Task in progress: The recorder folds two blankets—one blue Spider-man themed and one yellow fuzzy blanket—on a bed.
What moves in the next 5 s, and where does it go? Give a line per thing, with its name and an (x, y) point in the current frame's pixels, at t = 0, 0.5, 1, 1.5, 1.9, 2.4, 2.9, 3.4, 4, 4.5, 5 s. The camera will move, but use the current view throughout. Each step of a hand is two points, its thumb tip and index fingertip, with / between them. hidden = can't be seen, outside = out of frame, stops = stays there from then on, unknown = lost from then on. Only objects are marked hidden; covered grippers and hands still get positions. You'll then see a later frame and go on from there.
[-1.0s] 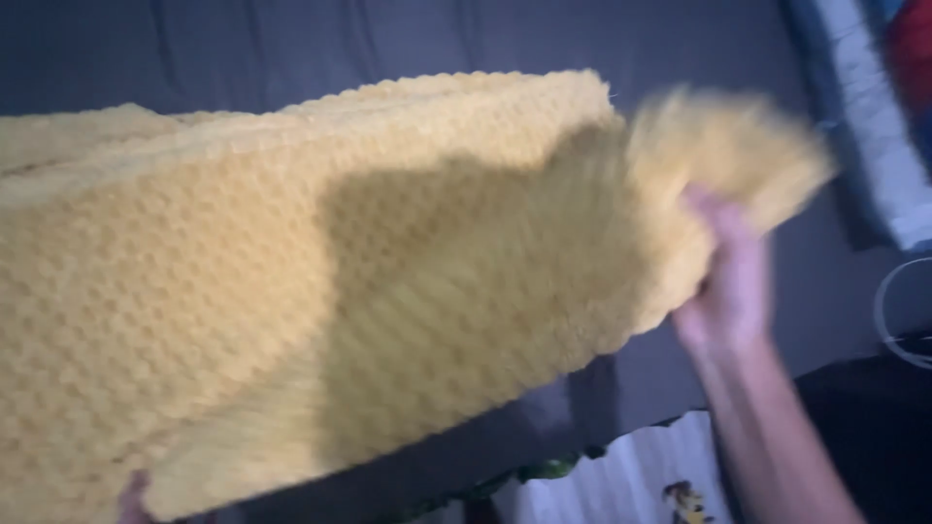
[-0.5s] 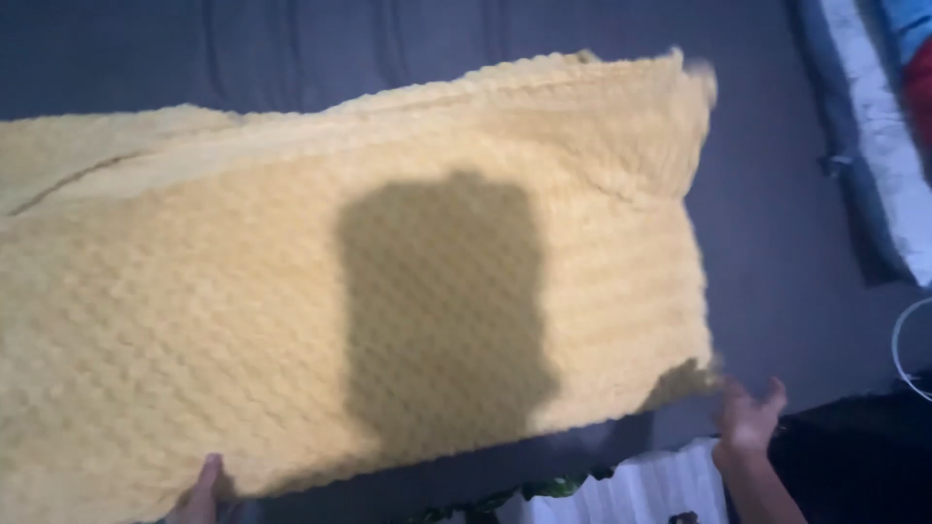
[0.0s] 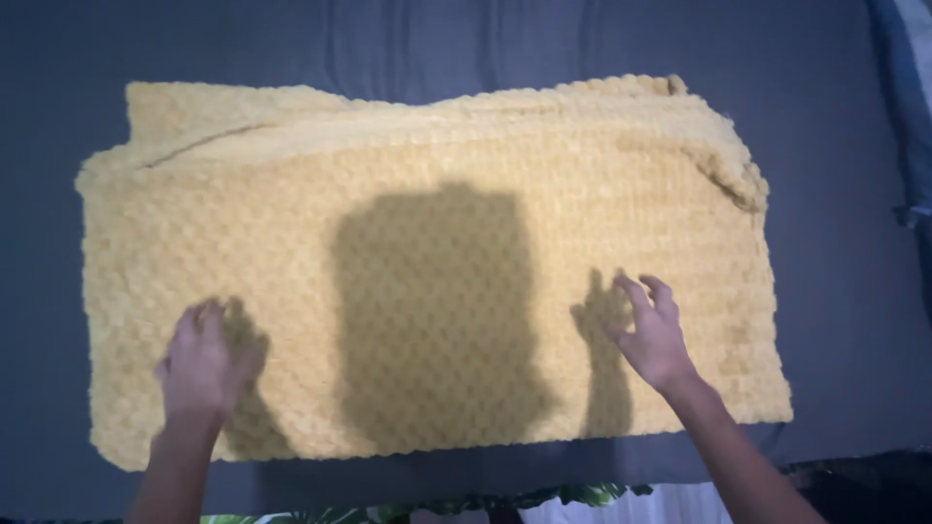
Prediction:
yellow fuzzy blanket: (434, 277) (435, 300) (433, 316) (387, 353) (363, 311) hidden outside outside (485, 25) stops
left hand: (261, 340)/(213, 304) (139, 244)/(136, 184) (123, 253)/(116, 187) (34, 181)/(47, 132) unknown
right hand: (609, 325)/(622, 276) (542, 266)/(546, 214) (433, 244)/(418, 181) (419, 269)/(433, 222) (363, 462)/(364, 411) unknown

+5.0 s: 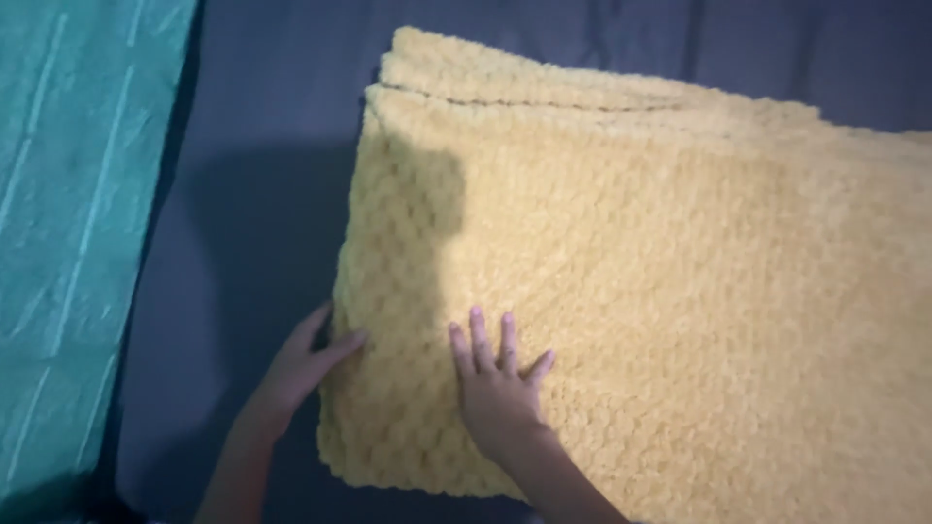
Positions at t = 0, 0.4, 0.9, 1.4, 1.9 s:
yellow fuzzy blanket: (670, 306) (663, 340) (772, 423) (703, 502) (704, 500)
left hand: (367, 332)/(344, 306) (372, 347)/(360, 328) (657, 485)/(605, 330) outside outside/(486, 463)
right hand: (470, 392)/(457, 328) (470, 341)/(457, 334) (744, 355)/(696, 338) outside outside

